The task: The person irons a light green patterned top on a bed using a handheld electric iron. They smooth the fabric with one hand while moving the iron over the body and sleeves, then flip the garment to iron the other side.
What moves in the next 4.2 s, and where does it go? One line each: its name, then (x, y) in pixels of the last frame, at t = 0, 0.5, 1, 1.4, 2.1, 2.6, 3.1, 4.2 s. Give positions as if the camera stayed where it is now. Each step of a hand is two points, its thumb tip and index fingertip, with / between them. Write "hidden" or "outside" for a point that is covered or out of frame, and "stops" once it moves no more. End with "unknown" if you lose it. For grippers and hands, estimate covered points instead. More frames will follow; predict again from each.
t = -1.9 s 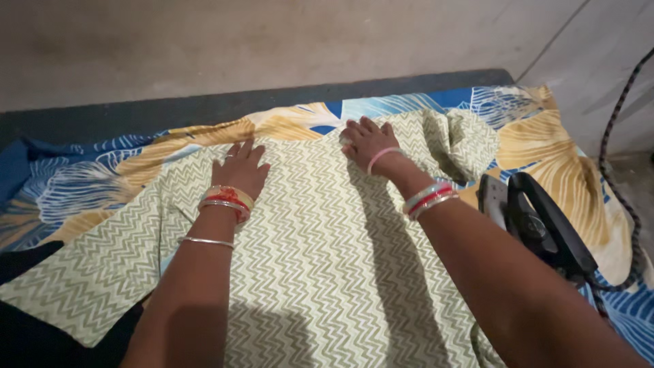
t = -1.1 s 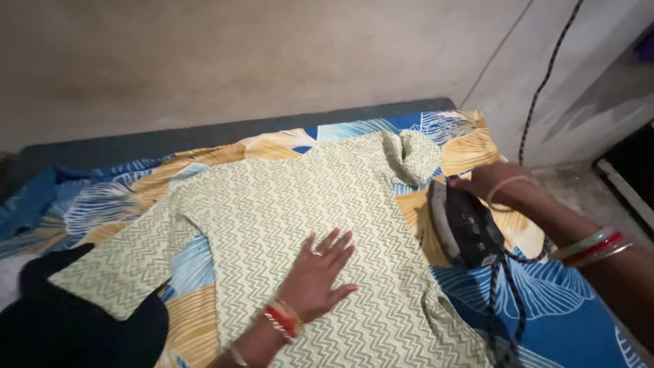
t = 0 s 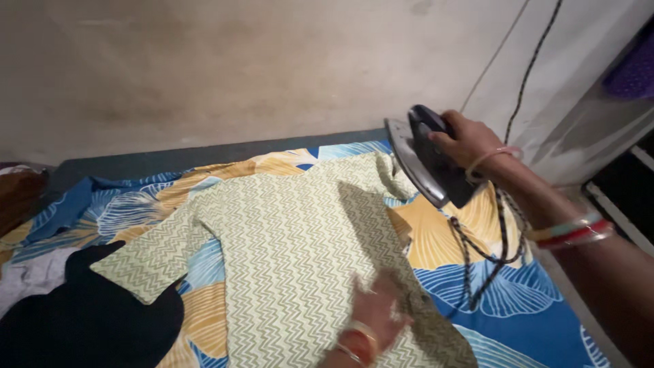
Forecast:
black corded electric iron: (433, 158) (375, 220) (380, 226) (374, 233) (371, 250) (368, 258) (365, 243) (370, 233)
left hand: (408, 312)/(394, 282) (448, 306)/(434, 289) (430, 291)/(422, 289) (321, 232)/(316, 233) (295, 270)/(281, 245) (318, 269)/(301, 245) (340, 278)/(326, 251) (352, 283)/(342, 254)
right hand: (430, 136)/(441, 123) (374, 200)/(385, 192) (379, 208)/(389, 195) (371, 216)/(381, 205) (365, 231)/(379, 226) (365, 240)/(379, 236) (364, 222)/(376, 221) (369, 211)/(380, 210)

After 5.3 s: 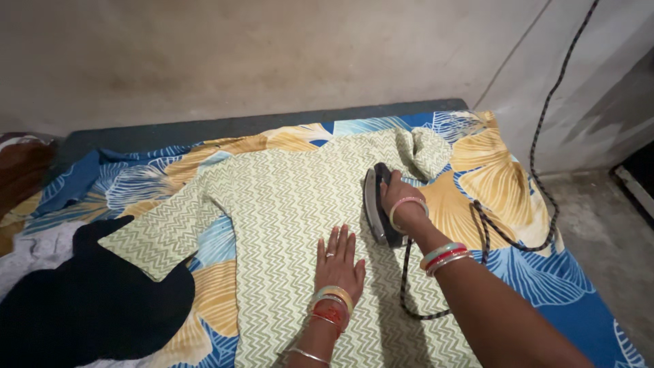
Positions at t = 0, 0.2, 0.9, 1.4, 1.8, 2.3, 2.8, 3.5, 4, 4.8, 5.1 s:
black corded electric iron: (383, 205) (377, 188) (381, 188) (366, 179) (367, 168) (347, 170) (347, 158) (323, 174) (304, 195) (283, 193) (283, 188)
left hand: (361, 260)/(350, 233) (361, 257)/(348, 230) (349, 237)/(335, 214) (339, 226)/(326, 204) (320, 213)/(302, 193) (312, 213)/(295, 193) (314, 212)/(296, 192) (306, 221)/(291, 200) (265, 211)/(255, 199) (240, 214)/(233, 203) (241, 220)/(231, 204)
right hand: (383, 183)/(396, 180) (378, 168)/(391, 167) (380, 166)/(392, 163) (365, 160)/(377, 156) (366, 145)/(378, 143) (344, 147)/(353, 141) (344, 136)/(354, 134) (318, 152)/(327, 146) (299, 175)/(306, 168) (276, 173)/(284, 166) (275, 169)/(283, 162)

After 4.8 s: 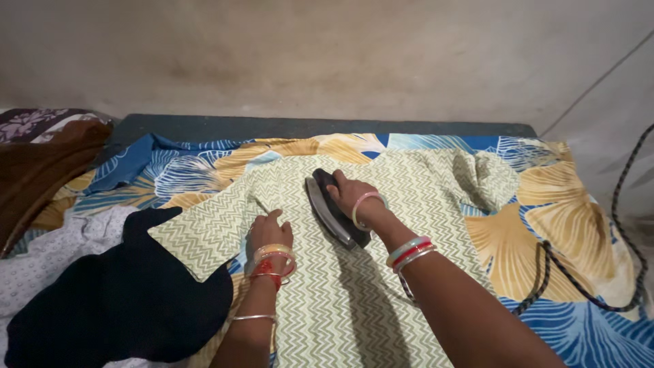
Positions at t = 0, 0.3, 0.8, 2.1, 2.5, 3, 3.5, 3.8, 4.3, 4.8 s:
black corded electric iron: (334, 209) (335, 204) (331, 220) (319, 228) (316, 190) (322, 182) (330, 178) (342, 173) (364, 177) (388, 183)
left hand: (286, 225)/(280, 212) (286, 231)/(277, 212) (294, 245)/(283, 224) (290, 244)/(283, 229) (295, 245)/(287, 233) (321, 229)/(305, 202) (321, 228)/(301, 207) (335, 238)/(318, 210) (356, 237)/(339, 211) (357, 240)/(340, 214)
right hand: (330, 187)/(338, 180) (329, 182)/(338, 175) (337, 208)/(330, 188) (326, 218)/(314, 199) (321, 179)/(311, 160) (329, 174)/(318, 155) (338, 168)/(329, 147) (350, 163)/(341, 143) (373, 166)/(365, 146) (399, 173)/(391, 151)

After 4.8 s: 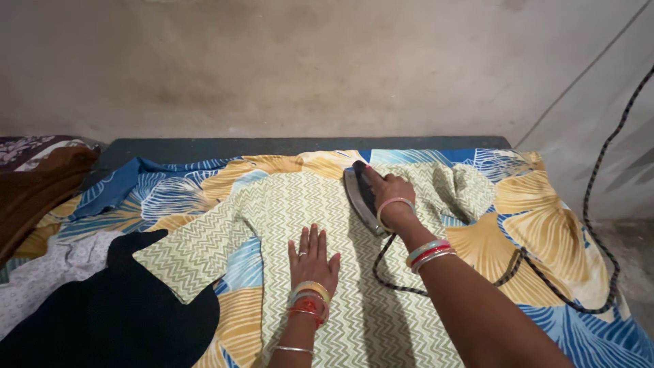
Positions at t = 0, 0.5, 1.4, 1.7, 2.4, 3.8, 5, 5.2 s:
black corded electric iron: (366, 199) (388, 208) (402, 192) (404, 196) (414, 197) (368, 223) (328, 219) (327, 218)
left hand: (338, 255)/(321, 230) (336, 259)/(321, 235) (381, 276)/(370, 246) (380, 276)/(369, 246) (382, 274)/(370, 244) (314, 272)/(297, 246) (296, 267)/(280, 251) (297, 259)/(281, 242)
right hand: (375, 190)/(368, 170) (391, 194)/(384, 175) (408, 179)/(406, 159) (410, 183)/(410, 168) (418, 181)/(424, 165) (375, 209)/(373, 197) (348, 205)/(349, 192) (409, 204)/(410, 199)

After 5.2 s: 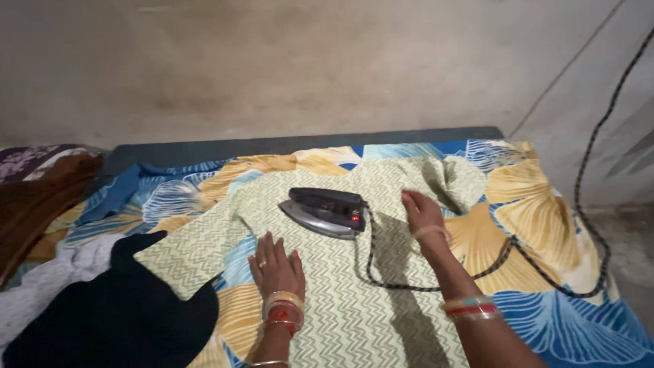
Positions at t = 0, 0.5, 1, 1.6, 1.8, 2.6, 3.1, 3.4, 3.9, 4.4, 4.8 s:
black corded electric iron: (324, 212) (332, 214) (319, 214) (333, 218) (350, 212) (388, 215) (363, 201) (364, 200) (367, 200) (374, 199) (380, 219)
left hand: (296, 251)/(281, 236) (348, 201)/(351, 192) (322, 202)/(336, 193) (341, 200)/(349, 190) (368, 193)/(368, 187) (410, 201)/(411, 194) (383, 187)/(382, 180) (384, 185)/(385, 179) (371, 184)/(374, 162) (329, 247)/(305, 228) (351, 254)/(332, 235)
right hand: (404, 196)/(404, 191) (417, 212)/(418, 209) (418, 235)/(420, 237) (425, 238)/(428, 243) (413, 247)/(421, 257) (441, 213)/(457, 201) (493, 243)/(499, 236) (508, 212)/(511, 205) (388, 174)/(385, 166) (378, 182)/(383, 182) (381, 200)/(389, 203)

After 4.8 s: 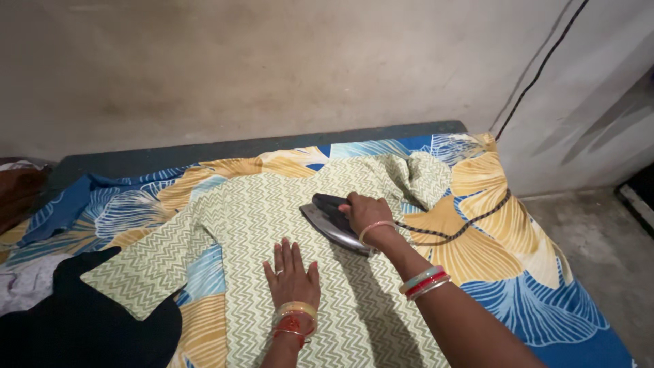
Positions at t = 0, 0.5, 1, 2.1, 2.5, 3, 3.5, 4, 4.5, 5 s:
black corded electric iron: (342, 224) (356, 206) (365, 185) (352, 186) (366, 200) (376, 211) (382, 226) (383, 223) (385, 229) (391, 240)
left hand: (313, 263)/(292, 244) (357, 283)/(341, 248) (357, 276)/(339, 246) (355, 283)/(342, 253) (357, 286)/(341, 253) (357, 287)/(340, 257) (354, 288)/(336, 259) (323, 277)/(303, 254) (283, 272)/(260, 256) (337, 276)/(317, 252)
right hand: (340, 205)/(350, 207) (358, 187)/(370, 189) (366, 166)/(378, 165) (352, 171)/(359, 164) (368, 183)/(379, 181) (379, 193)/(392, 190) (384, 208)/(395, 207) (383, 205)/(395, 202) (386, 210)/(399, 205) (392, 221)/(406, 215)

